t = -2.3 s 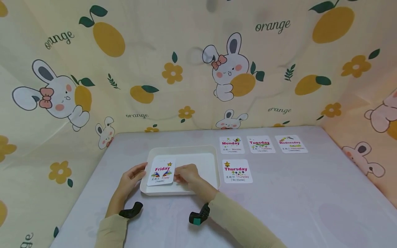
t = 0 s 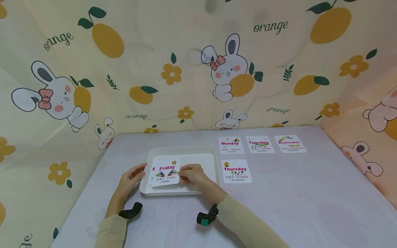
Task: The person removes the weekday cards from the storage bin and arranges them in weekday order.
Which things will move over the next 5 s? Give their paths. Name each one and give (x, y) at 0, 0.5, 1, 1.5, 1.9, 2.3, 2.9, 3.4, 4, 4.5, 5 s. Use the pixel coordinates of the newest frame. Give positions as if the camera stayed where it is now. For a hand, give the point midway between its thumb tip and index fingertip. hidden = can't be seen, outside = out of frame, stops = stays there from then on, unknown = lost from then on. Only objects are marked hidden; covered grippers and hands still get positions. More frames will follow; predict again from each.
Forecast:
Friday card: (166, 171) (171, 170) (178, 170) (189, 170) (198, 169) (210, 165) (230, 163) (242, 161) (253, 160) (262, 162) (270, 167)
right hand: (182, 172) (187, 171) (196, 171) (207, 171) (216, 170) (228, 167) (246, 162) (258, 162) (268, 162) (277, 164) (284, 168)

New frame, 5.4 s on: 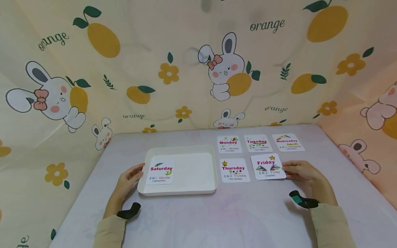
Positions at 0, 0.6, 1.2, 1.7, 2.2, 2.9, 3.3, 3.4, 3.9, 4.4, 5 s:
right hand: (283, 168) (284, 169) (286, 170) (286, 170) (281, 168) (259, 164) (246, 165) (242, 166) (222, 170) (204, 171) (188, 170)

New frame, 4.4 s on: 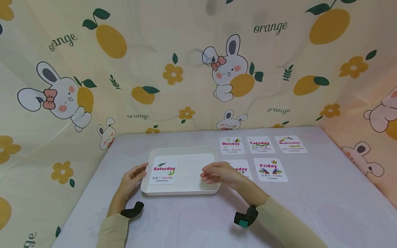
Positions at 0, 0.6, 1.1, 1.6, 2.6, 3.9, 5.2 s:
Saturday card: (164, 172) (164, 172) (164, 172) (164, 172) (163, 170) (165, 169) (171, 167)
right hand: (207, 170) (191, 170) (184, 169) (182, 167) (178, 169) (180, 167) (187, 166)

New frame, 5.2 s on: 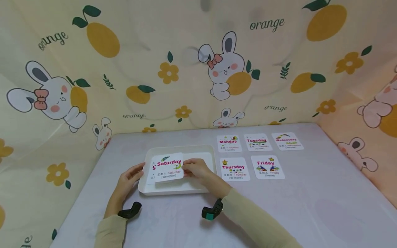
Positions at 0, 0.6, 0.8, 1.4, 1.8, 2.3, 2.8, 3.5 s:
Saturday card: (169, 167) (174, 165) (177, 167) (184, 167) (192, 165) (204, 164) (215, 163) (232, 161)
right hand: (184, 166) (191, 164) (193, 165) (200, 165) (209, 163) (221, 162) (231, 162) (248, 160)

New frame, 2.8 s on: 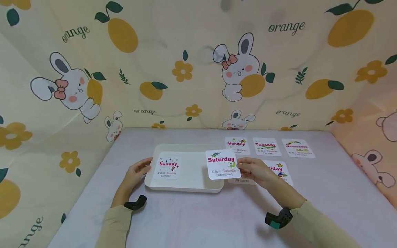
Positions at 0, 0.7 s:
Saturday card: (223, 164) (241, 163)
right hand: (239, 164) (256, 163)

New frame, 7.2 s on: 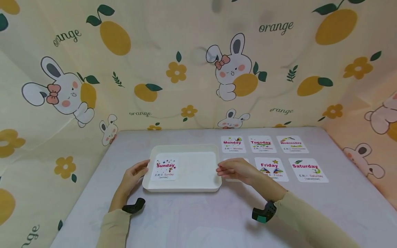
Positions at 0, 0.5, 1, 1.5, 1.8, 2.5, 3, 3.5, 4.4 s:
right hand: (222, 166) (208, 166) (193, 170) (186, 164) (185, 160) (182, 161) stops

